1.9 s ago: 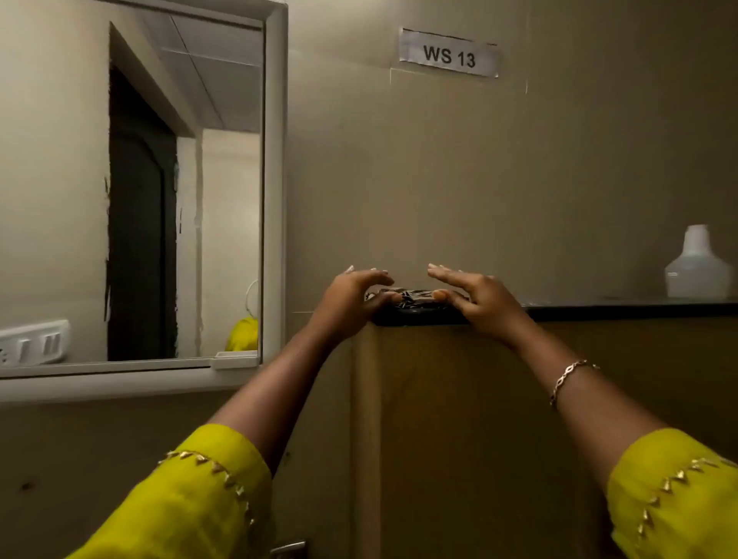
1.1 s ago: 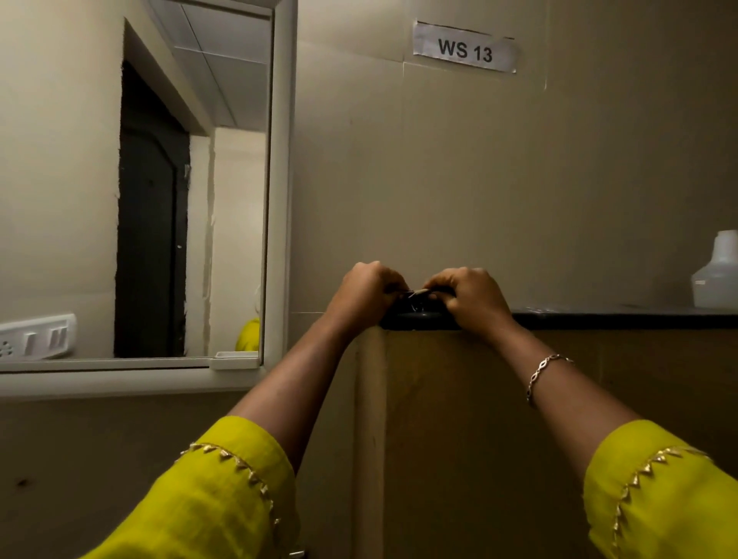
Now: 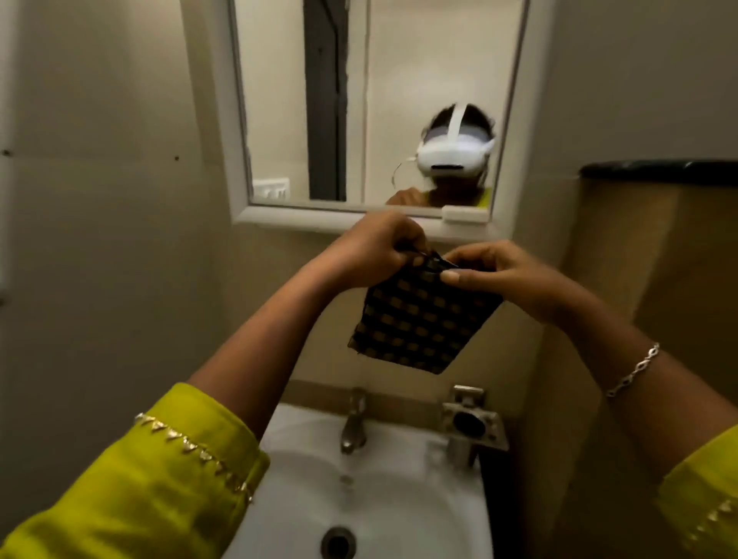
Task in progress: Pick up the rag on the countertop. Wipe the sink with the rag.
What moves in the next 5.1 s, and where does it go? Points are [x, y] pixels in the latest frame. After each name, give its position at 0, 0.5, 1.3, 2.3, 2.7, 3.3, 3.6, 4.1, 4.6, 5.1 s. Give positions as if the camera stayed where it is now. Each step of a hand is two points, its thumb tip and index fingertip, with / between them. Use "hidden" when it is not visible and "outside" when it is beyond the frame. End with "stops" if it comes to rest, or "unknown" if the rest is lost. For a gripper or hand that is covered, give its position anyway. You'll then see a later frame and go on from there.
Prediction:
dark checkered rag: [422, 316] [331, 466] [318, 438] [305, 416] [268, 413] [228, 451] [272, 421] [329, 438] [253, 437] [242, 451]
left hand: [424, 253]/[430, 257] [286, 390]/[283, 394] [217, 500]/[190, 484] [217, 498]/[192, 485] [217, 499]/[193, 483] [233, 497]/[171, 472] [233, 502]/[182, 478] [227, 502]/[182, 483] [228, 500]/[187, 484] [208, 489]/[186, 480]
right hand: [440, 279]/[429, 278] [326, 450]/[325, 457] [316, 460]/[315, 422] [291, 431]/[297, 405] [252, 424]/[256, 402] [208, 478]/[203, 457] [257, 438]/[260, 412] [332, 466]/[322, 430] [236, 452]/[233, 426] [211, 450]/[228, 419]

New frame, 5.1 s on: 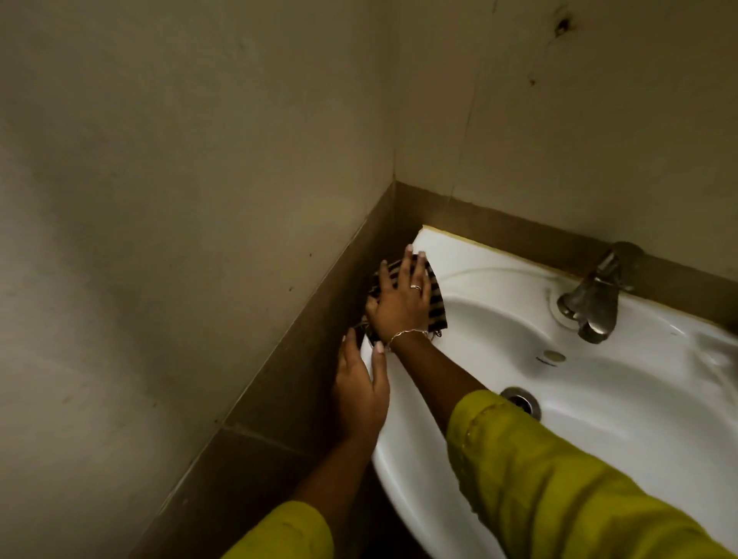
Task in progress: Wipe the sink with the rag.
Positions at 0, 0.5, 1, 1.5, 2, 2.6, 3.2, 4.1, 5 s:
dark checkered rag: [406, 297] [390, 326] [386, 394] [462, 510] outside outside outside [721, 384] [626, 345]
left hand: [379, 344]/[349, 324] [331, 339]/[349, 332] [376, 362]/[358, 348] [457, 467]/[429, 410] [555, 535]/[527, 492] outside/[654, 557] outside/[620, 521] [647, 465]/[617, 396] [543, 409]/[525, 357]
right hand: [369, 290]/[385, 254] [356, 326]/[385, 282] [360, 387]/[372, 342] [400, 492]/[393, 448] outside outside outside [685, 389]/[709, 351] [569, 356]/[584, 321]

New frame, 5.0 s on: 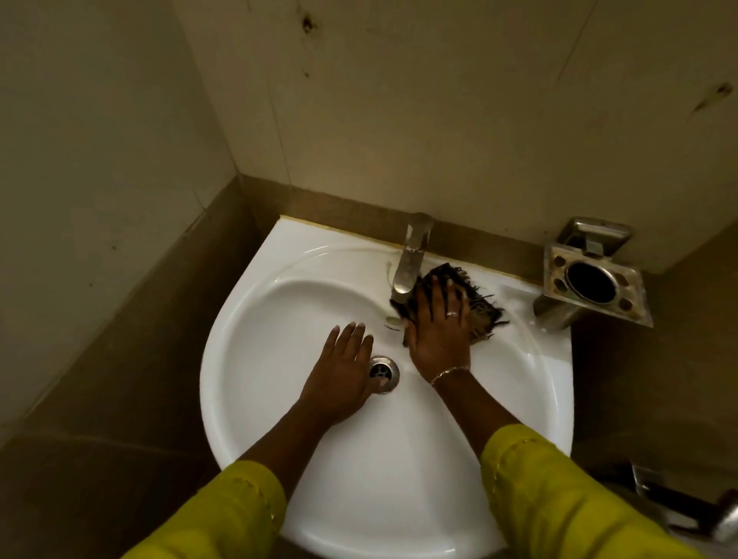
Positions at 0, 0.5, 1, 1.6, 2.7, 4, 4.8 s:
dark checkered rag: [450, 304] [384, 287] [299, 281] [257, 326] [337, 509] [432, 317] [496, 423]
left hand: [383, 369]/[370, 326] [326, 352]/[304, 315] [271, 339]/[249, 299] [226, 332]/[228, 297] [334, 438]/[316, 405] [324, 423]/[307, 412] [316, 417]/[297, 397]
right hand: [407, 321]/[420, 288] [366, 315]/[353, 274] [272, 315]/[262, 271] [219, 340]/[231, 297] [300, 534]/[299, 480] [435, 330]/[413, 332] [464, 467]/[451, 423]

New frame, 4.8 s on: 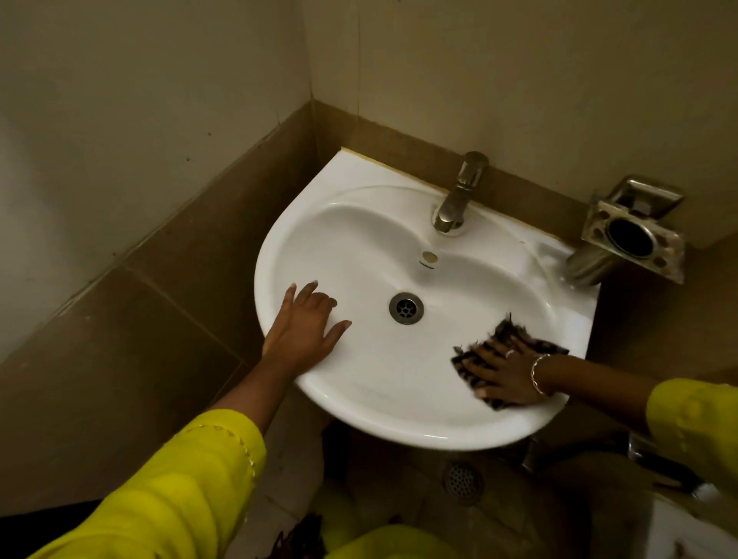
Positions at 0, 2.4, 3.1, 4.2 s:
dark checkered rag: [507, 362] [357, 358] [499, 363] [491, 320]
left hand: [348, 317]/[333, 301] [345, 303]/[331, 275] [345, 310]/[324, 286] [351, 315]/[326, 293]
right hand: [470, 391]/[464, 359] [323, 357]/[321, 327] [475, 385]/[457, 359] [478, 344]/[465, 314]

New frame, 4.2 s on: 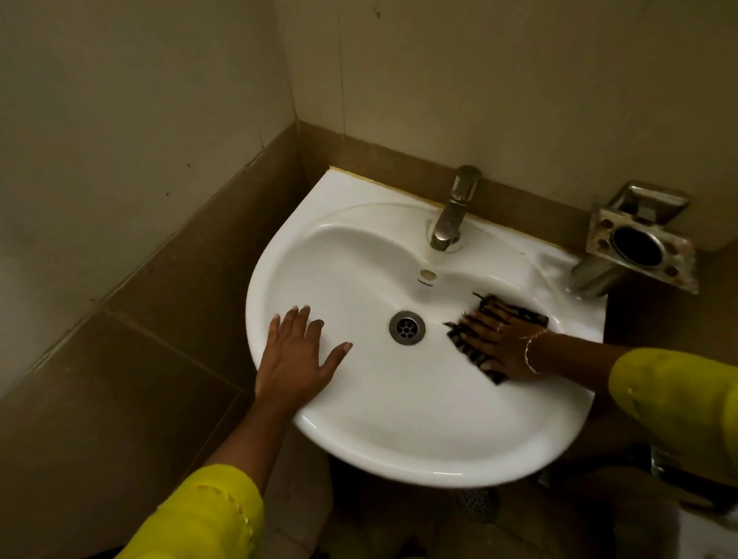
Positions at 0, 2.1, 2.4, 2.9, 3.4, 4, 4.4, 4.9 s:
dark checkered rag: [494, 334] [354, 362] [407, 401] [484, 325] [432, 284] [438, 374] [339, 338] [361, 280]
left hand: [346, 343]/[320, 319] [341, 331]/[316, 296] [352, 343]/[322, 298] [326, 314]/[304, 288] [327, 317]/[308, 283] [325, 320]/[307, 290] [315, 302]/[309, 276] [316, 303]/[310, 273]
right hand: [482, 361]/[466, 329] [316, 379]/[318, 342] [383, 411]/[371, 376] [470, 337]/[475, 327] [440, 294]/[410, 288] [417, 390]/[406, 358] [326, 360]/[310, 329] [348, 296]/[341, 263]

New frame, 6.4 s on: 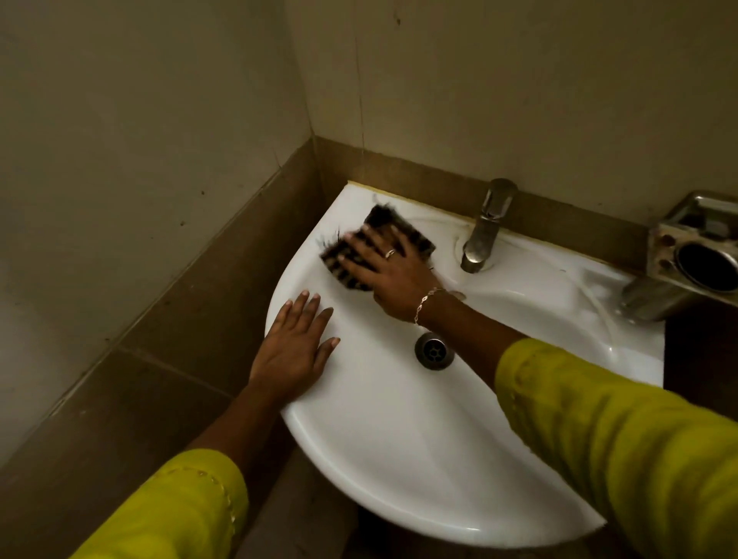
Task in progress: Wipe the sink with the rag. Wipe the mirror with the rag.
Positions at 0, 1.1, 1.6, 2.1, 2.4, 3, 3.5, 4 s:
dark checkered rag: [376, 249] [466, 376] [388, 393] [395, 279] [409, 188] hidden hidden hidden
left hand: [337, 335]/[330, 301] [341, 341]/[328, 305] [344, 339]/[326, 299] [356, 233]/[332, 186] [377, 59]/outside unknown
right hand: [376, 282]/[341, 252] [436, 392]/[430, 363] [375, 395]/[363, 366] [434, 262]/[385, 246] [412, 188]/[389, 152] unknown

